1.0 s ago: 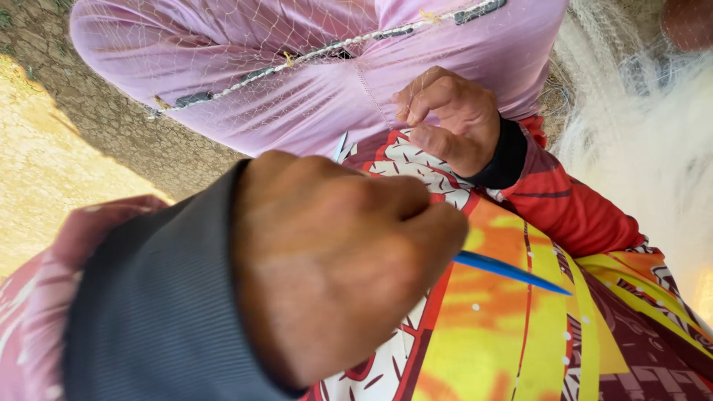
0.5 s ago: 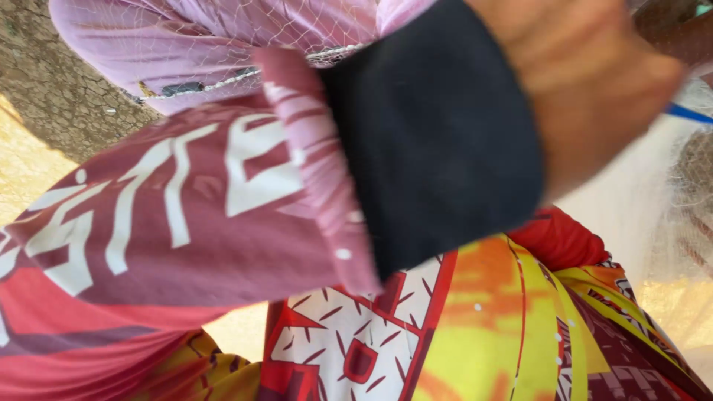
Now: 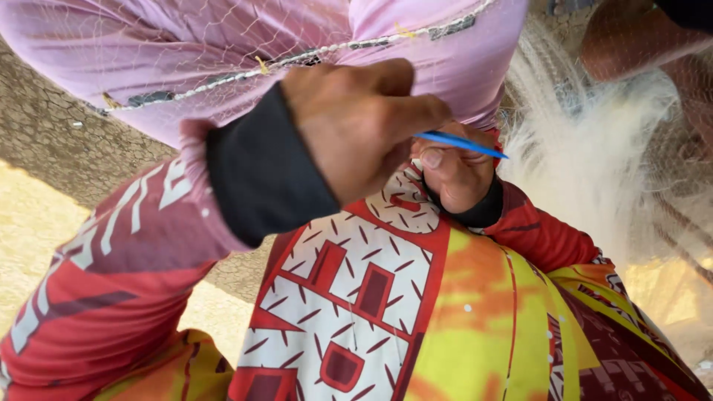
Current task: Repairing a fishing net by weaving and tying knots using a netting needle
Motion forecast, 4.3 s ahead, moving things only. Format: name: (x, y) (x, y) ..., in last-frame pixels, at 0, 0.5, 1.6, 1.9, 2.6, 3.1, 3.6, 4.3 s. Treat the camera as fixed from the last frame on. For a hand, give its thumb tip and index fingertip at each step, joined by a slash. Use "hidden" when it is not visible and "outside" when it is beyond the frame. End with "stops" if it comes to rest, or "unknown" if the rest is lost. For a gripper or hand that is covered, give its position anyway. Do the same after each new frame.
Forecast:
blue netting needle: (440, 138) (459, 126) (428, 124) (437, 224) (368, 254) (412, 279) (426, 268) (228, 220)
fishing net with weighted rope: (323, 50) (300, 57) (311, 52) (307, 48) (308, 41) (301, 49) (307, 40) (320, 39)
left hand: (405, 128)/(441, 113) (418, 122)/(425, 111) (424, 144)/(427, 101) (459, 219)/(452, 217) (355, 260)/(388, 234) (399, 272)/(420, 258) (410, 259)/(426, 247) (279, 211)/(294, 197)
right hand: (434, 157)/(429, 151) (435, 154)/(423, 146) (422, 143)/(405, 143) (405, 140)/(403, 130) (403, 135)/(399, 131) (393, 160)/(392, 149) (403, 152)/(410, 165) (382, 82)/(382, 78)

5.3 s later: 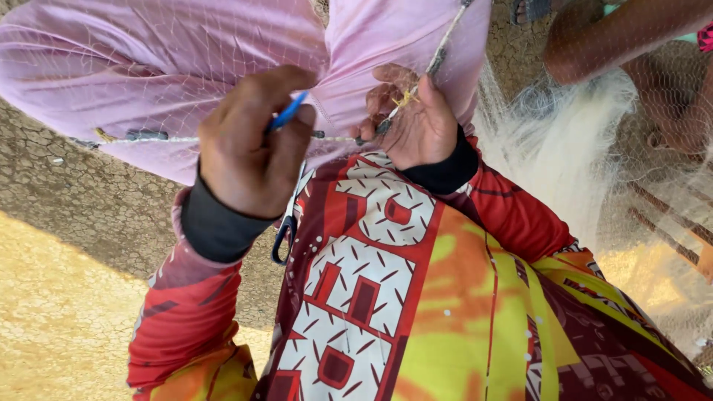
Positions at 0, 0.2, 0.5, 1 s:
blue netting needle: (283, 116) (382, 78) (366, 112) (350, 103)
fishing net with weighted rope: (334, 138) (399, 115) (387, 122) (379, 132)
left hand: (301, 112)/(306, 84) (398, 104)/(391, 58) (373, 120)/(373, 117) (367, 105)/(362, 87)
right hand: (427, 78)/(379, 72) (426, 94)/(393, 48) (436, 100)/(423, 62) (444, 103)/(412, 82)

